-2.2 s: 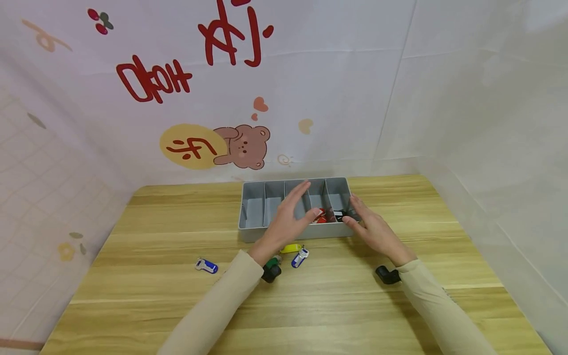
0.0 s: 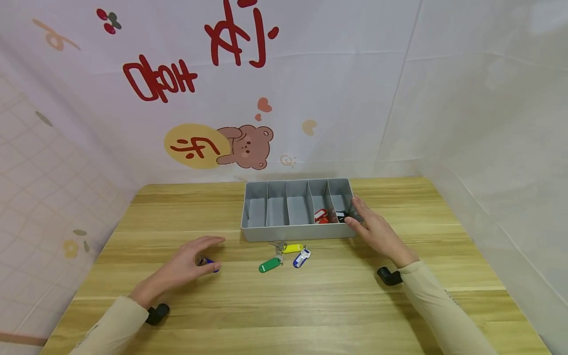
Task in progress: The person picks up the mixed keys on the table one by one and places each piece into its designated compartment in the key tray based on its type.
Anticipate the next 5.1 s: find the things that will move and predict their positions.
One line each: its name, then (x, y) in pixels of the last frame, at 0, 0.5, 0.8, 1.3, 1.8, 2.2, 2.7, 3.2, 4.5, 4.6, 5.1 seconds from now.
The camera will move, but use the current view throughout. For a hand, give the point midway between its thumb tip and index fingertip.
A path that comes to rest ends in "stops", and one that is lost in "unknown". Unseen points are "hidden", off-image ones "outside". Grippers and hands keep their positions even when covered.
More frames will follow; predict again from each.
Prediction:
key with blue tag: (206, 261) (206, 261) (206, 261) (206, 261) (208, 266) (207, 266) (210, 256) (216, 254) (278, 220) (283, 218) (299, 211)
left hand: (222, 254) (209, 256) (205, 260) (200, 261) (199, 265) (199, 262) (208, 256) (217, 248) (282, 210) (287, 208) (304, 202)

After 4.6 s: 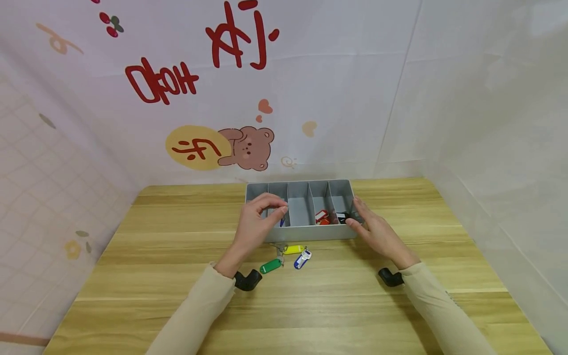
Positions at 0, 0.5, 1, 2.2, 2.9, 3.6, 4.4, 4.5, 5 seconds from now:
key with blue tag: (283, 219) (299, 212) (300, 212) (298, 219) stops
left hand: (288, 209) (304, 202) (306, 202) (277, 196) (256, 205) unknown

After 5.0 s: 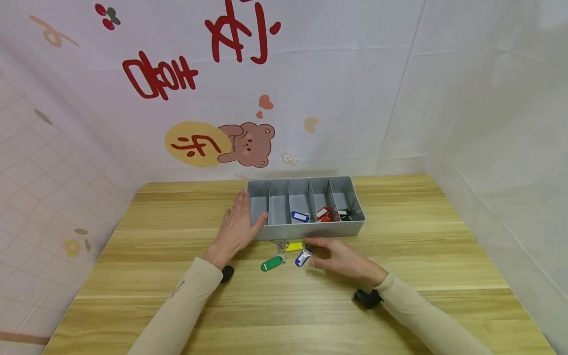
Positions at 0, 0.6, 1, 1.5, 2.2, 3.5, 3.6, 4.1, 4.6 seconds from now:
key with blue tag: (304, 257) (305, 260) (304, 262) (305, 263) (304, 262) (306, 213) (306, 212) (302, 212) (300, 216)
right hand: (307, 252) (311, 256) (310, 258) (313, 261) (312, 257) (310, 209) (309, 206) (302, 206) (297, 211)

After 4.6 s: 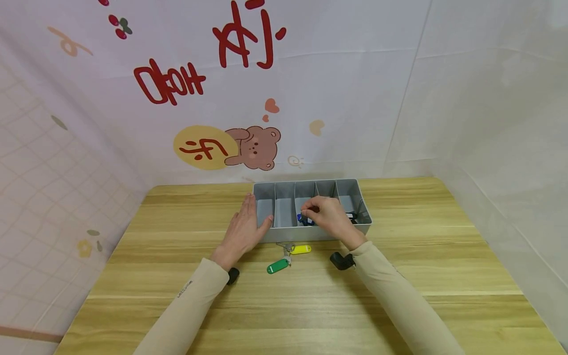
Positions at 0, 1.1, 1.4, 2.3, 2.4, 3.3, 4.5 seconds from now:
right hand: (303, 213) (305, 205) (304, 214) (294, 243) (293, 245) (289, 252) (295, 259)

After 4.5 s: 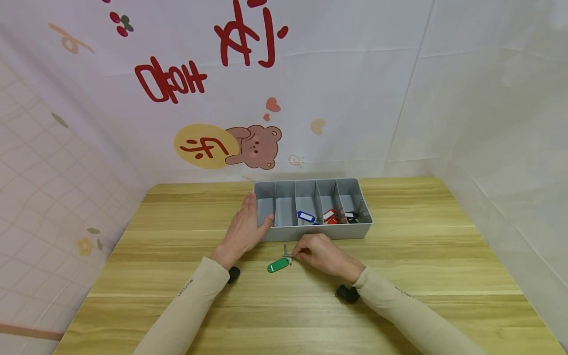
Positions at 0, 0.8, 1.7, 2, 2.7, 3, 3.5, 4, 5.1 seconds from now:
key with yellow tag: (293, 255) (301, 249) (297, 231) (294, 226) (292, 215) (291, 213) (290, 214) (290, 217) (285, 223)
right hand: (295, 258) (302, 246) (298, 225) (295, 219) (292, 207) (291, 205) (288, 208) (286, 209) (319, 205)

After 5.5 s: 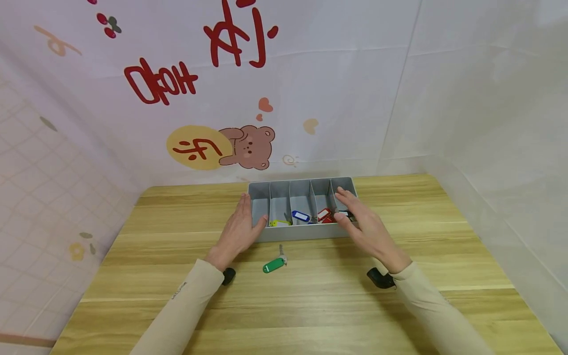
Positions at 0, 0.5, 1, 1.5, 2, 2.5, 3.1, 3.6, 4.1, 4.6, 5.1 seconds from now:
key with green tag: (275, 264) (275, 264) (275, 264) (275, 264) (275, 264) (275, 264) (275, 264) (279, 259) (278, 258) (282, 260) (276, 252)
right hand: (336, 206) (355, 207) unknown

